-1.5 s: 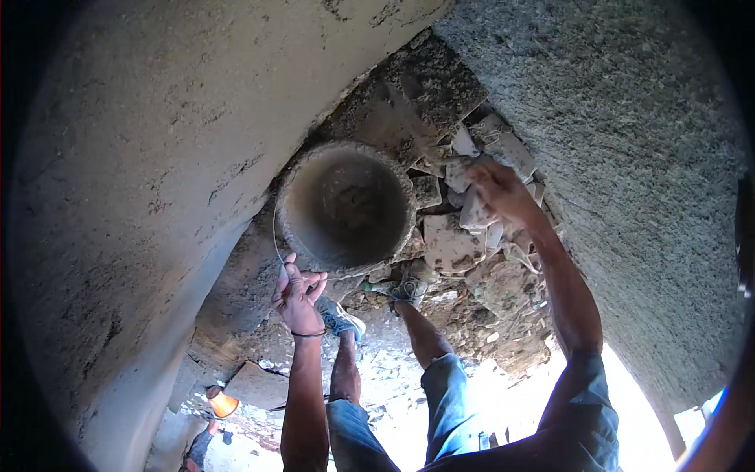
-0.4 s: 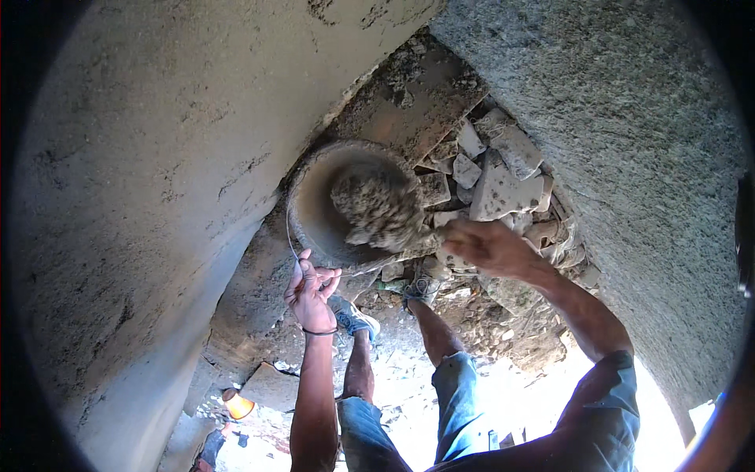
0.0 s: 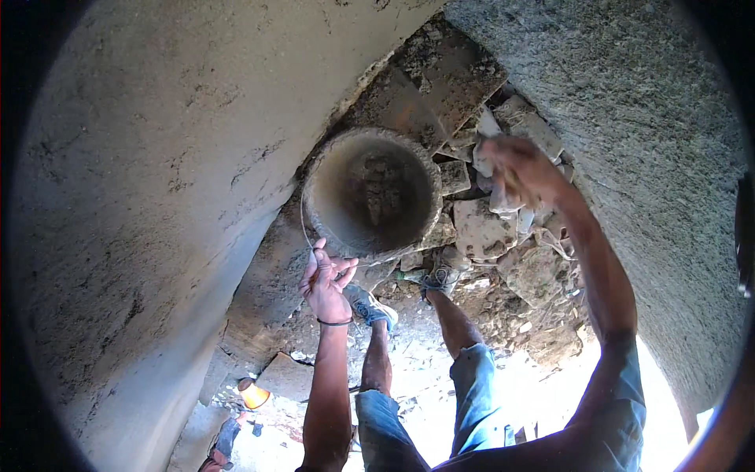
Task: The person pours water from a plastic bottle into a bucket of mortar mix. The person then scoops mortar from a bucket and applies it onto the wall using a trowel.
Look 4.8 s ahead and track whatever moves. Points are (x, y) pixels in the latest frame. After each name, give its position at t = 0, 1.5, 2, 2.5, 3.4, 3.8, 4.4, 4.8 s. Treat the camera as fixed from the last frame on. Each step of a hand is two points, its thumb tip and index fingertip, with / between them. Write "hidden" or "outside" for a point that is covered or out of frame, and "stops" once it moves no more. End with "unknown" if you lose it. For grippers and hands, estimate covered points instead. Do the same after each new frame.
grey mortar-caked bucket: (372, 195) (373, 195) (374, 198) (373, 196) (377, 194) (376, 194) (401, 195) (393, 295)
steel trowel with wooden handle: (454, 124) (459, 55) (442, 150) (452, 99) (486, 67) (473, 68) (414, 219) (425, 239)
left hand: (319, 249)/(323, 237) (325, 256)/(327, 243) (330, 249)/(333, 236) (321, 249)/(324, 238) (329, 252)/(331, 242) (327, 249)/(329, 239) (366, 237)/(351, 233) (362, 313)/(352, 314)
right hand: (484, 146)/(479, 153) (466, 81)/(475, 77) (492, 193)/(489, 182) (487, 125)/(470, 140) (508, 92)/(513, 89) (496, 117)/(504, 102) (451, 249)/(458, 238) (476, 292)/(470, 261)

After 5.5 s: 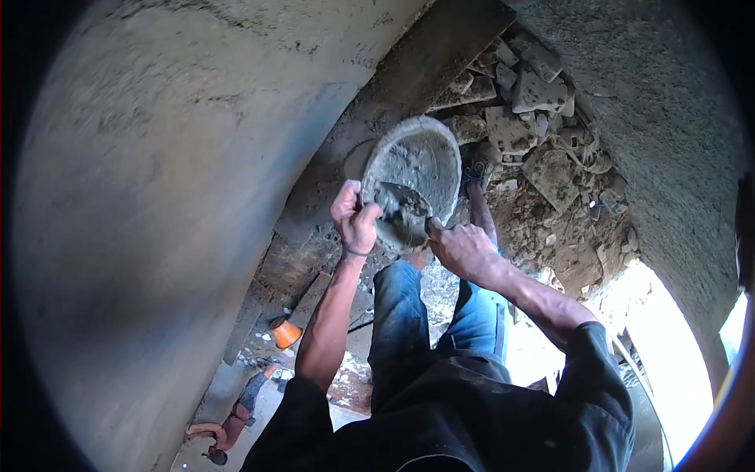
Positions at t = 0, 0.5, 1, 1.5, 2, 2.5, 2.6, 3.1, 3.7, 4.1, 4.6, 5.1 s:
grey mortar-caked bucket: (408, 183) (406, 229) (411, 252) (461, 247) (482, 271) (513, 258) (517, 256) (512, 262) (534, 263) (529, 252) (443, 233) (368, 221)
steel trowel with wooden handle: (410, 201) (427, 194) (406, 278) (459, 247) (493, 240) (533, 227) (516, 246) (524, 234) (518, 261) (532, 255) (608, 240) (644, 229)
left hand: (371, 203)/(363, 201) (362, 246)/(357, 244) (366, 270)/(365, 261) (405, 268)/(403, 261) (436, 289)/(436, 284) (457, 285)/(458, 282) (462, 283)/(465, 276) (466, 286)/(468, 276) (490, 289)/(496, 283) (476, 285)/(481, 273) (392, 264)/(376, 263) (320, 258)/(314, 254)
right hand: (442, 232)/(441, 210) (464, 239)/(461, 209) (417, 273)/(409, 278) (496, 285)/(494, 257) (498, 296)/(498, 275) (545, 280)/(550, 257) (534, 292)/(538, 266) (521, 287)/(520, 279) (533, 282)/(531, 276) (539, 300)/(531, 305) (577, 294)/(576, 271) (607, 211)/(613, 213)

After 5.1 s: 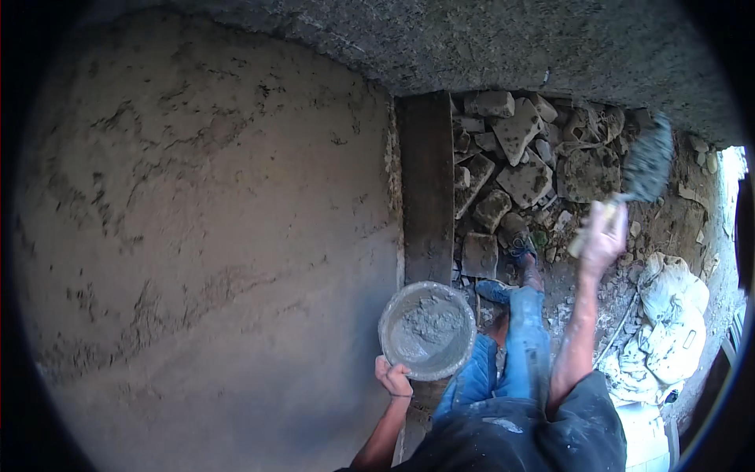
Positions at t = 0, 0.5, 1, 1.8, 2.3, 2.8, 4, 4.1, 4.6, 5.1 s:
grey mortar-caked bucket: (427, 330) (426, 302) (418, 275) (418, 288) (419, 305) (418, 246) (426, 231) (432, 224) (426, 201) (428, 189)
steel trowel with wooden handle: (643, 169) (376, 235) (464, 253) (591, 163) (432, 111) (469, 216) (440, 232) (443, 224) (455, 203) (486, 213)
left hand: (401, 365)/(394, 364) (401, 343)/(395, 340) (390, 313)/(386, 307) (387, 324)/(380, 326) (395, 339)/(386, 339) (395, 279)/(391, 278) (382, 263)/(384, 247) (387, 257)/(386, 244) (380, 240)/(381, 227) (382, 220)/(382, 211)
right hand: (592, 199)/(605, 190) (410, 289)/(411, 262) (492, 287)/(500, 282) (592, 262)/(592, 229) (417, 142)/(419, 132) (514, 251)/(518, 234) (496, 244)/(492, 227) (491, 243)/(490, 229) (504, 222)/(506, 214) (543, 199)/(554, 190)

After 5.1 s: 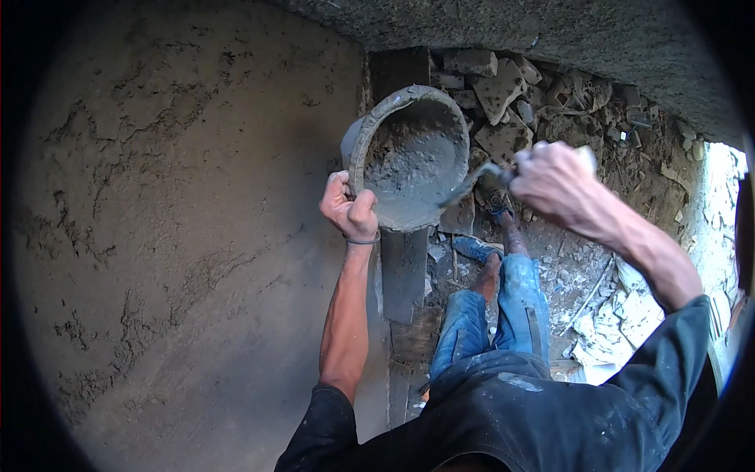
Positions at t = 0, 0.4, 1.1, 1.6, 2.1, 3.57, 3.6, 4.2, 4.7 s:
grey mortar-caked bucket: (407, 157) (402, 130) (395, 154) (406, 244) (406, 261) (408, 210) (408, 214) (395, 287) (401, 254)
steel trowel with wooden handle: (470, 184) (458, 122) (419, 159) (610, 105) (378, 56) (492, 160) (517, 147) (310, 196) (446, 241)
left hand: (359, 191)/(358, 182) (366, 171)/(362, 164) (356, 202)/(353, 197) (379, 278)/(371, 279) (389, 303)/(384, 297) (377, 257)/(370, 258) (378, 261)/(371, 263) (378, 316)/(371, 320) (372, 287)/(366, 286)
right hand: (531, 173)/(542, 164) (508, 145)/(511, 146) (478, 199)/(473, 203) (574, 141)/(586, 134) (355, 111)/(366, 98) (514, 237)/(506, 221) (532, 230)/(525, 210) (380, 223)/(379, 213) (492, 281)/(491, 262)

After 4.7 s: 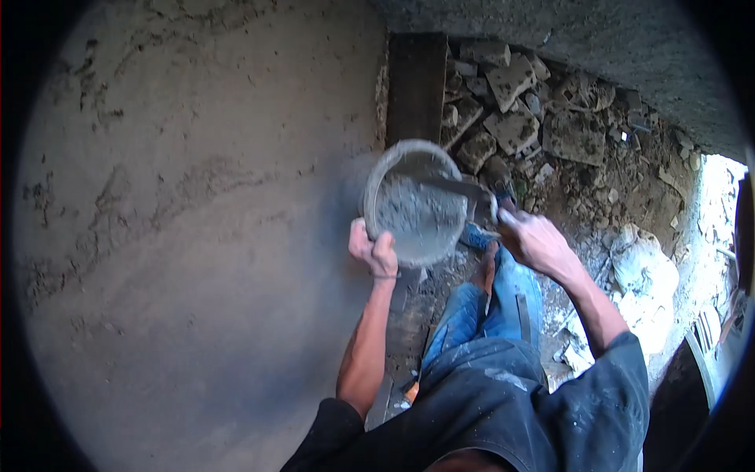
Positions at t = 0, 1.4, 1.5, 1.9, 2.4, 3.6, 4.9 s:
grey mortar-caked bucket: (415, 203) (397, 293) (404, 293) (404, 267) (394, 235) (386, 293) (390, 237)
steel trowel with wooden handle: (462, 190) (632, 154) (509, 113) (449, 218) (398, 234) (660, 180) (394, 255)
left hand: (381, 236)/(374, 235) (371, 320)/(364, 324) (372, 323)/(366, 327) (374, 298)/(370, 300) (362, 274)/(362, 263) (363, 323)/(357, 329) (357, 272)/(355, 263)
right hand: (507, 234)/(507, 214) (575, 182)/(585, 178) (485, 191)/(487, 187) (473, 274)/(478, 253) (448, 253)/(438, 234) (620, 212)/(631, 201) (436, 274)/(429, 256)

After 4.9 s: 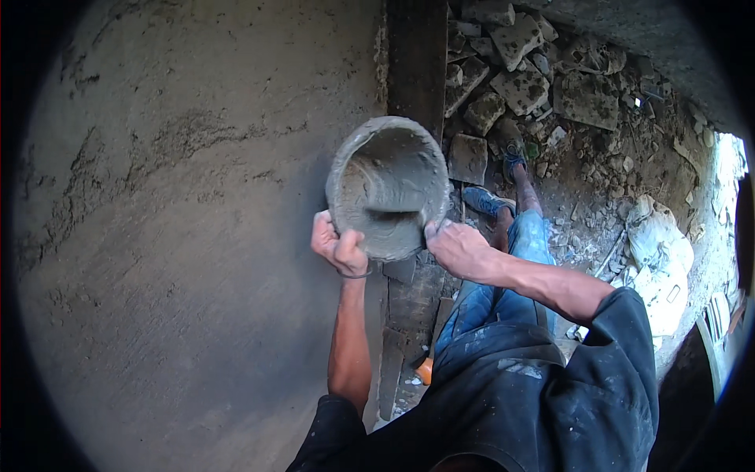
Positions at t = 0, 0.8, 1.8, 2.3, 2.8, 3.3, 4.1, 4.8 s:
grey mortar-caked bucket: (388, 189) (388, 182) (394, 243) (377, 190) (380, 189) (385, 165) (386, 156) (412, 204)
steel trowel with wooden handle: (395, 212) (421, 211) (392, 10) (441, 162) (404, 183) (380, 151) (402, 153) (402, 232)
left hand: (352, 230)/(349, 220) (390, 234)/(382, 220) (365, 278)/(358, 283) (346, 236)/(340, 237) (362, 240)/(351, 228) (335, 229)/(327, 212) (344, 213)/(335, 199) (372, 255)/(363, 240)
right hand: (443, 232)/(435, 213) (443, 224)/(441, 216) (408, 45)/(406, 40) (493, 203)/(487, 179) (445, 209)/(440, 181) (451, 191)/(438, 161) (460, 187)/(450, 154) (455, 251)/(449, 253)

